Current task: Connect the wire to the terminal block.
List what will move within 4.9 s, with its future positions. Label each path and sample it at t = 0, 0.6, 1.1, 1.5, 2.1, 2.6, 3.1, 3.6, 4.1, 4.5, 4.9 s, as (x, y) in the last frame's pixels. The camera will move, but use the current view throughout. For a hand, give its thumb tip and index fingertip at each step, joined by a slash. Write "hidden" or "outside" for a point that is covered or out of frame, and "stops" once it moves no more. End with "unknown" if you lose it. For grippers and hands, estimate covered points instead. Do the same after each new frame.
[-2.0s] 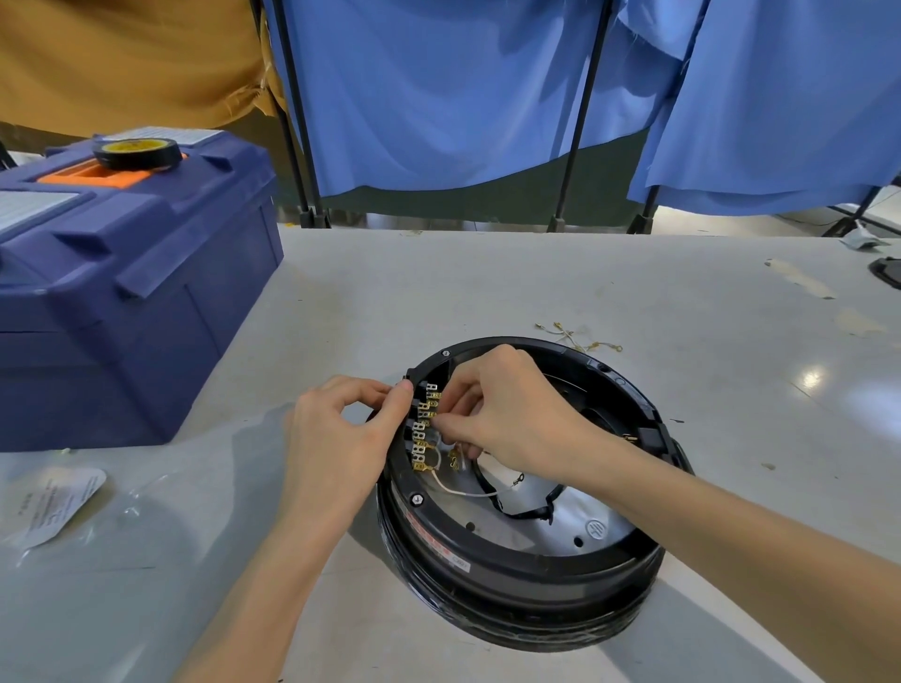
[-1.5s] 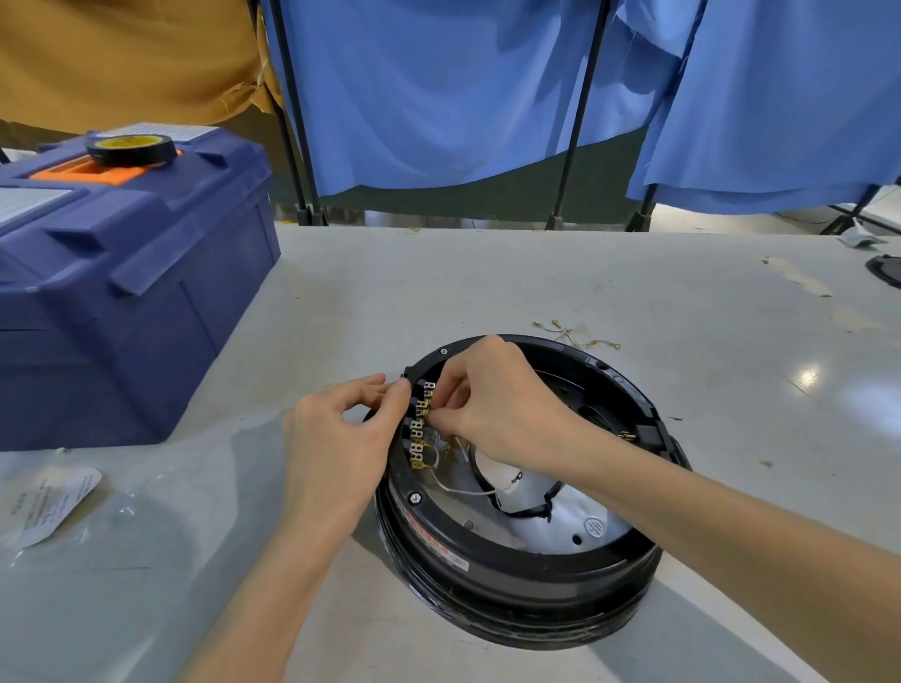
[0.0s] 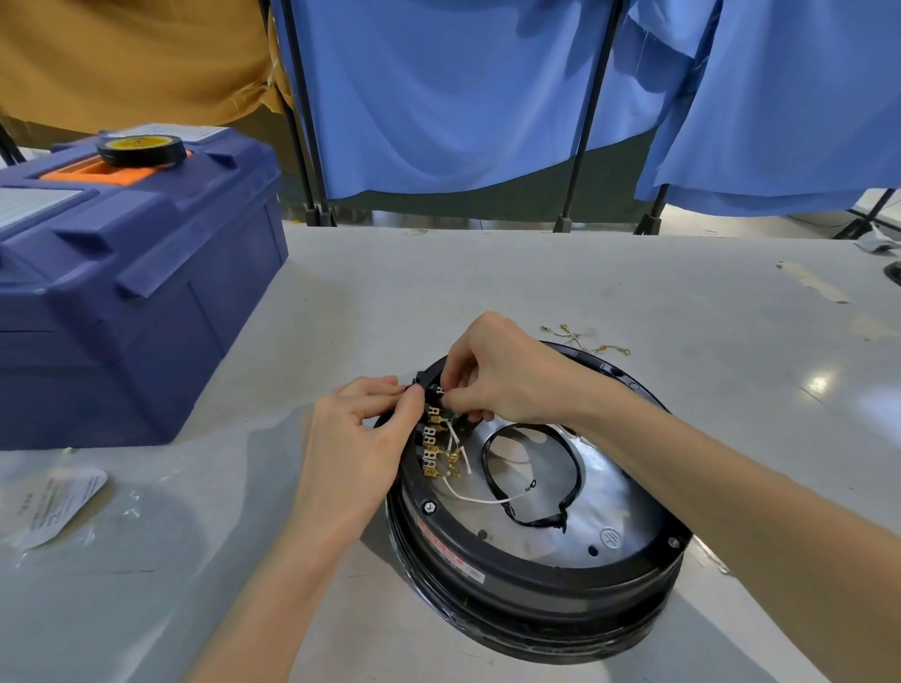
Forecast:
white wire with brass connectors: (452, 430) (457, 444) (456, 460) (456, 458) (452, 442) stops
left hand: (419, 387)/(435, 390) (420, 379)/(416, 395) (422, 380)/(418, 400) (421, 379)/(411, 403) (424, 378)/(404, 430) (425, 380)/(391, 445) (425, 382)/(391, 446) (421, 382)/(384, 454) (422, 383)/(390, 454) stops
right hand: (453, 397)/(457, 403) (452, 472)/(444, 448) (467, 445)/(461, 453) (460, 447)/(457, 450) (454, 443)/(459, 449) (447, 437)/(449, 446) (451, 441)/(457, 458) (454, 439)/(448, 457) (449, 438)/(457, 453) (456, 443)/(465, 452) (448, 438)/(462, 454)

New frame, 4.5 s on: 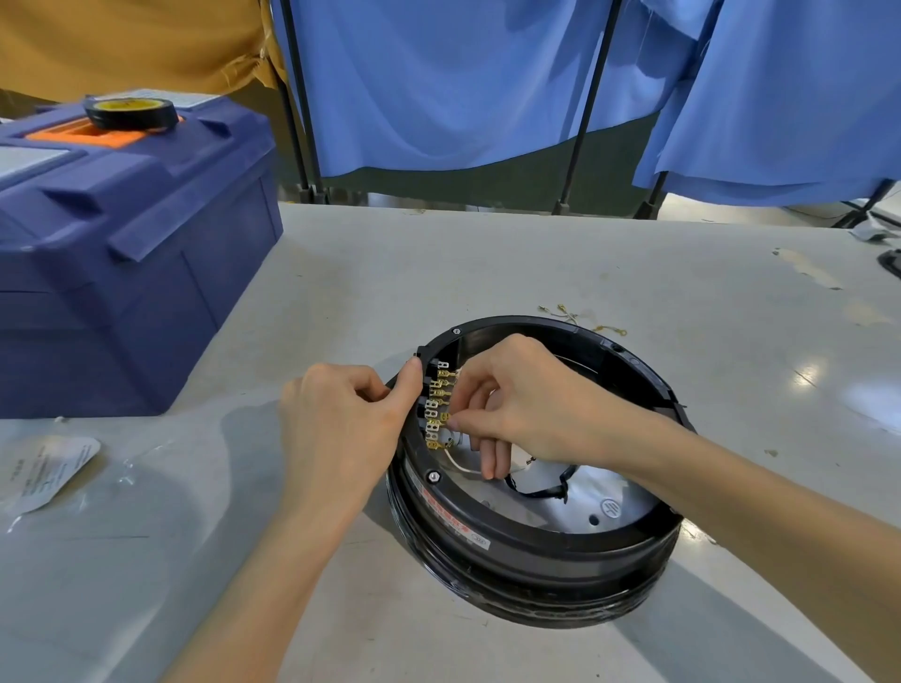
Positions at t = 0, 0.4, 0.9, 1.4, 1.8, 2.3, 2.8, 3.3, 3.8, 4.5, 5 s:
white wire with brass connectors: (449, 415) (443, 415) (444, 414) (448, 413) (444, 412) (442, 409) (461, 384) (458, 385) (459, 385) (457, 403) (455, 408)
right hand: (452, 418)/(461, 427) (444, 413)/(458, 428) (447, 413)/(458, 426) (451, 415)/(462, 427) (442, 411)/(456, 427) (450, 408)/(459, 428) (452, 450)/(444, 453) (441, 437)/(454, 443) (444, 438)/(458, 447) (449, 435)/(455, 453) (456, 442)/(457, 451)

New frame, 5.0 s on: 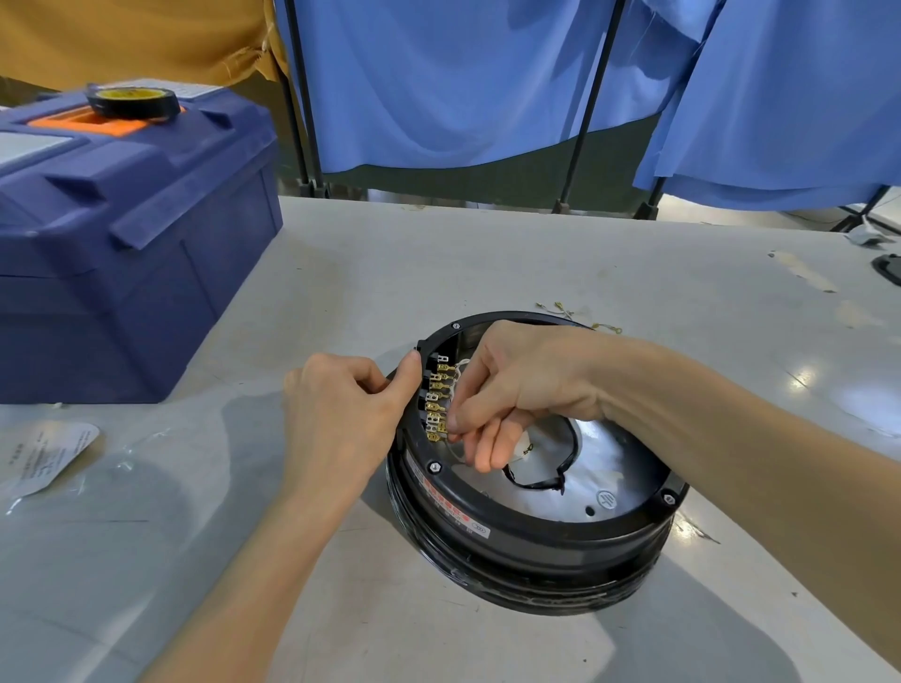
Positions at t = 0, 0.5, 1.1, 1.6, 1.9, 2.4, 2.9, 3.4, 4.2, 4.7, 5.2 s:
right hand: (452, 432)/(453, 441) (453, 434)/(455, 438) (445, 432)/(448, 428) (439, 431)/(445, 432) (442, 430)/(445, 433) (452, 429)/(462, 447) (454, 430)/(463, 442) (446, 430)/(448, 446) (443, 423)/(461, 426) (440, 410)/(443, 406) (453, 409)/(454, 419)

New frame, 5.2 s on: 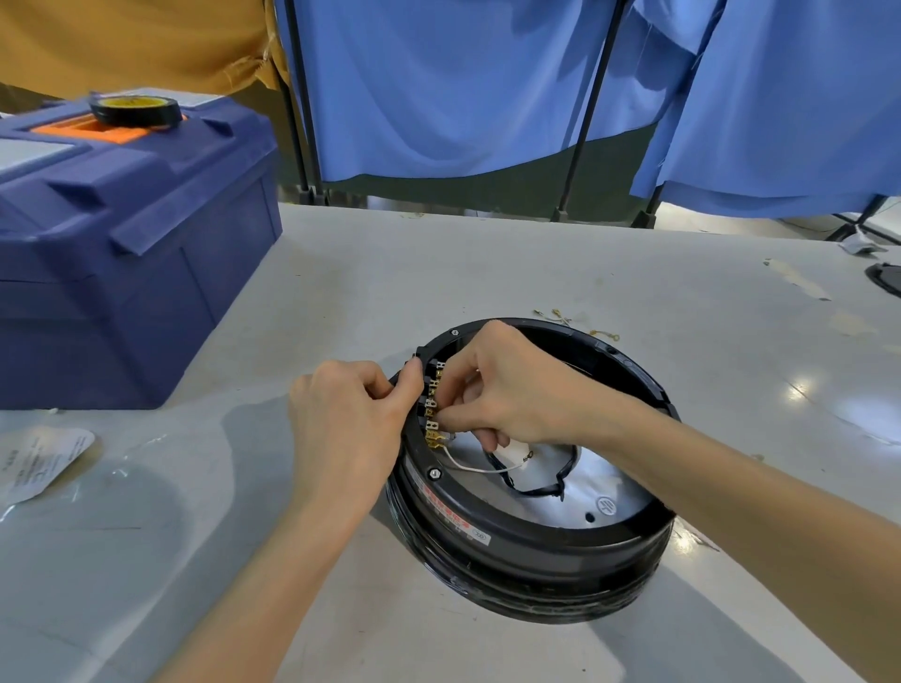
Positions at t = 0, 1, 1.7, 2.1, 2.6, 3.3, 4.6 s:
round black appliance base: (534, 463) (538, 433) (538, 443) (538, 443) (538, 443) (538, 443) (535, 466)
white wire with brass connectors: (558, 315) (556, 320) (541, 275) (524, 272) (529, 287) (534, 326) (466, 377)
left hand: (418, 351)/(382, 417) (466, 324)/(475, 336) (533, 287)/(506, 263) (533, 284)/(533, 273) (516, 288)/(523, 279) (511, 333)/(519, 337) (431, 339)/(434, 344)
right hand: (449, 418)/(450, 428) (551, 321)/(577, 335) (537, 277)/(547, 289) (526, 291)/(524, 308) (522, 297)/(518, 280) (518, 310)/(502, 324) (463, 374)/(469, 380)

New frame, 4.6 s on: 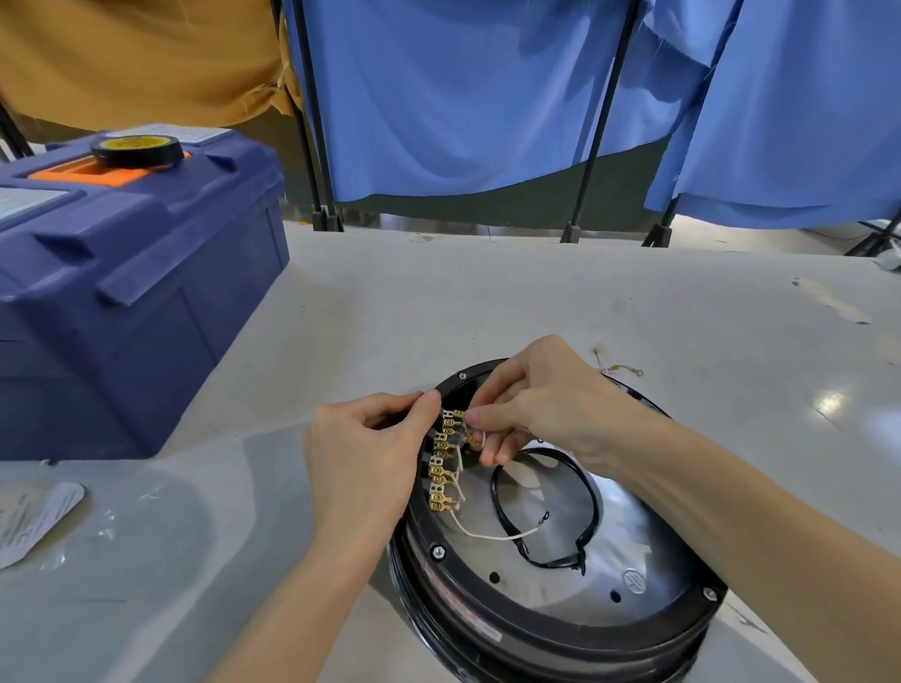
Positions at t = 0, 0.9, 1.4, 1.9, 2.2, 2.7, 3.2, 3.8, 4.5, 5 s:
white wire with brass connectors: (474, 430) (474, 431) (467, 429) (463, 427) (482, 416) (458, 427) (465, 432) (462, 437) (457, 441) (452, 436)
left hand: (436, 386)/(439, 393) (436, 382)/(438, 405) (436, 383)/(440, 410) (438, 381)/(441, 412) (437, 380)/(443, 400) (437, 383)/(443, 402) (437, 380)/(440, 395) (438, 383)/(440, 399) (432, 385)/(433, 408) (438, 384)/(432, 396)
right hand: (471, 424)/(478, 432) (469, 428)/(476, 434) (464, 423)/(472, 426) (460, 416)/(466, 424) (458, 444)/(461, 412) (443, 430)/(448, 420) (461, 446)/(454, 436) (472, 441)/(471, 445) (469, 434)/(475, 445) (461, 437)/(458, 439)

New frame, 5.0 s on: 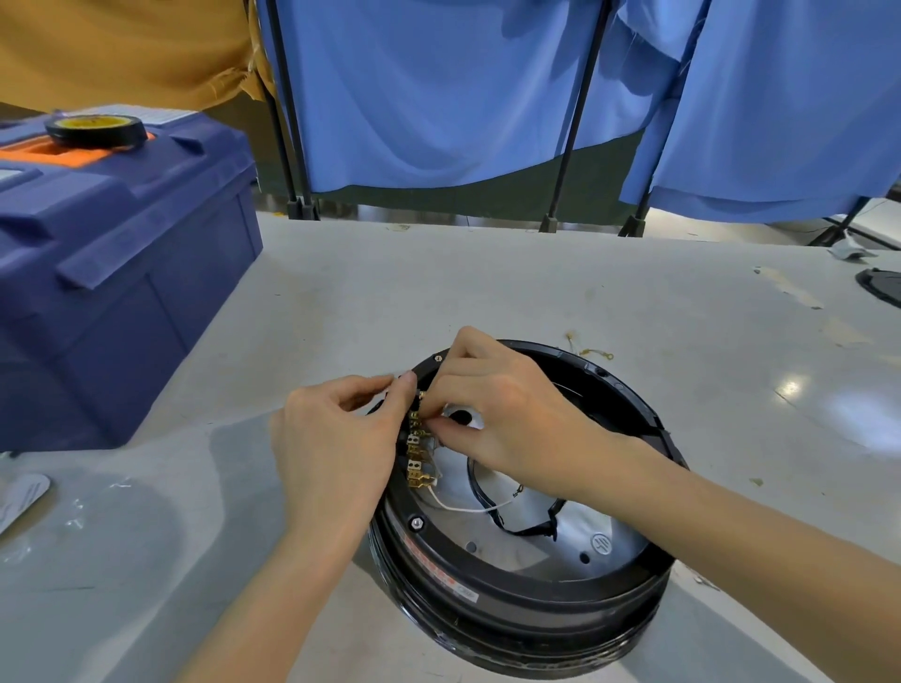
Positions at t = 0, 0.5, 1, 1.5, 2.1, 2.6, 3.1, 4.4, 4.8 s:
white wire with brass connectors: (428, 417) (431, 414) (480, 394) stops
tangled white wires with brass connectors: (587, 352) (587, 352) (587, 352) (554, 347) (579, 274) (521, 313) (515, 344) (506, 335) (544, 363)
left hand: (413, 366)/(407, 378) (423, 385)/(400, 434) (430, 345)/(425, 346) (432, 365)/(443, 355) (457, 335)/(459, 322) (486, 339)/(484, 321) (536, 394)/(506, 380) (489, 333)/(493, 328) (535, 352)/(512, 327)
right hand: (436, 417)/(433, 419) (424, 421)/(427, 413) (566, 308)/(558, 308) (544, 350)/(553, 354) (570, 249)/(567, 260) (512, 289)/(496, 306) (509, 315)/(490, 333) (507, 343)/(490, 379) (536, 364)/(545, 386)

